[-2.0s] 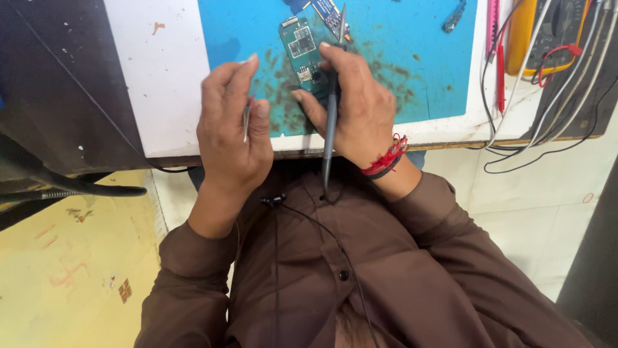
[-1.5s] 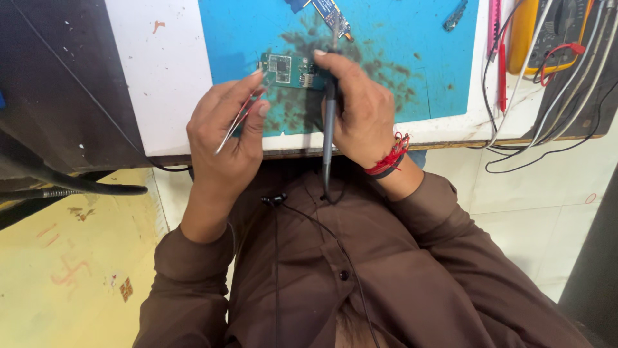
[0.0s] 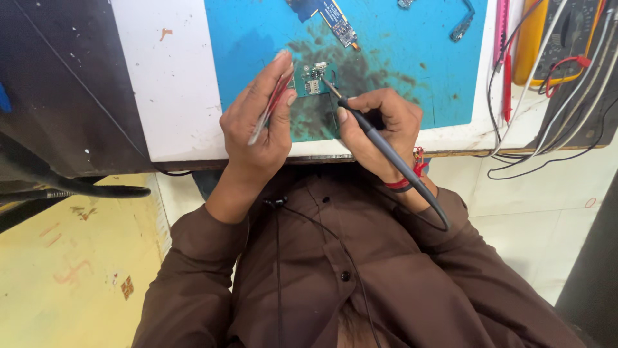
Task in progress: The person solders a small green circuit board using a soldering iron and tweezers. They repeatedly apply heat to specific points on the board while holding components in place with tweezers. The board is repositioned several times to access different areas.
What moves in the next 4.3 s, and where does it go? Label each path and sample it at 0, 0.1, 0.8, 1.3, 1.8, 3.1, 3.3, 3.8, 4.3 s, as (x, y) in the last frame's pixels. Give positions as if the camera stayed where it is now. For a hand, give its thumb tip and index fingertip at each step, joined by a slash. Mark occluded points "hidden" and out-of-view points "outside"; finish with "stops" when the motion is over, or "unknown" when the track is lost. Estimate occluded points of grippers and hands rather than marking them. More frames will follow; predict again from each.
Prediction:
left hand: (292, 88)/(283, 57) (300, 90)/(290, 56) (299, 89)/(298, 73) (298, 90)/(299, 80) stops

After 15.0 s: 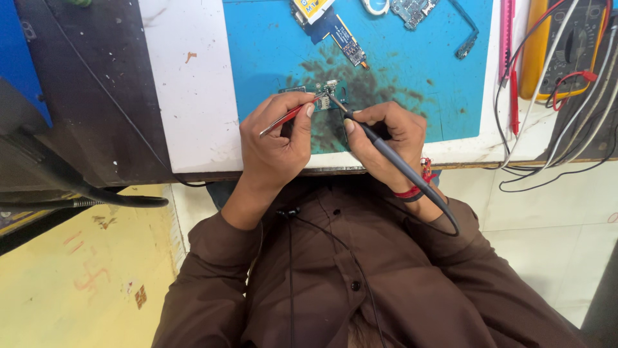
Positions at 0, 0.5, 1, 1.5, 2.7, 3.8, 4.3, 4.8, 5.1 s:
red-handled metal tweezers: (292, 114) (291, 114) (291, 114) (291, 114) (292, 115) (278, 113) (286, 114) stops
left hand: (310, 104)/(310, 96) (310, 103)/(309, 96) (311, 103)/(309, 97) (311, 103)/(309, 97) (311, 104)/(310, 97) (296, 101)/(296, 93) (304, 105)/(298, 102) stops

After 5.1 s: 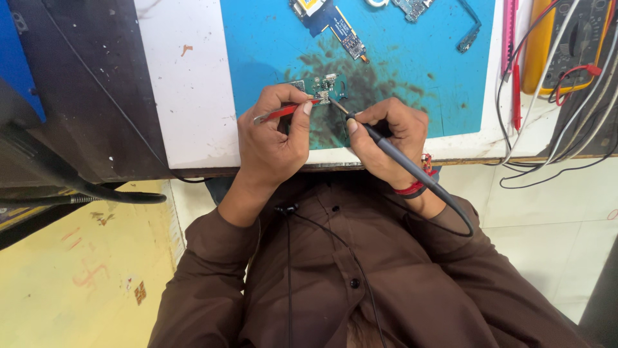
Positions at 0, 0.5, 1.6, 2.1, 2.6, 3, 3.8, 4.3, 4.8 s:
red-handled metal tweezers: (287, 110) (288, 110) hidden hidden hidden (288, 127) (315, 132) stops
right hand: (353, 121)/(363, 120) (354, 119)/(364, 119) (354, 117)/(364, 114) (355, 117)/(364, 114) (360, 116)/(370, 114) (364, 113)/(375, 109) (351, 117)/(362, 114) stops

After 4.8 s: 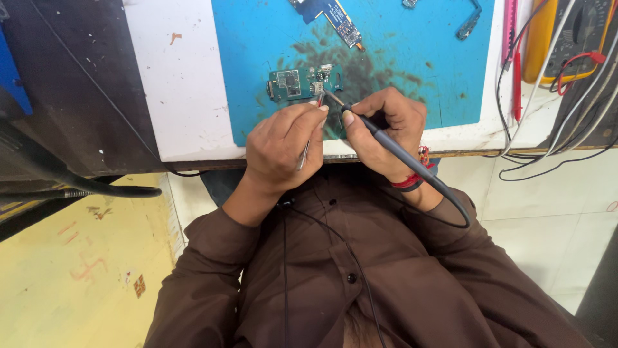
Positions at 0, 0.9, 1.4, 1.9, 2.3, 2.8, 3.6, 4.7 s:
red-handled metal tweezers: (311, 130) (295, 122) stops
left hand: (318, 121)/(323, 108) (311, 111)/(311, 103) stops

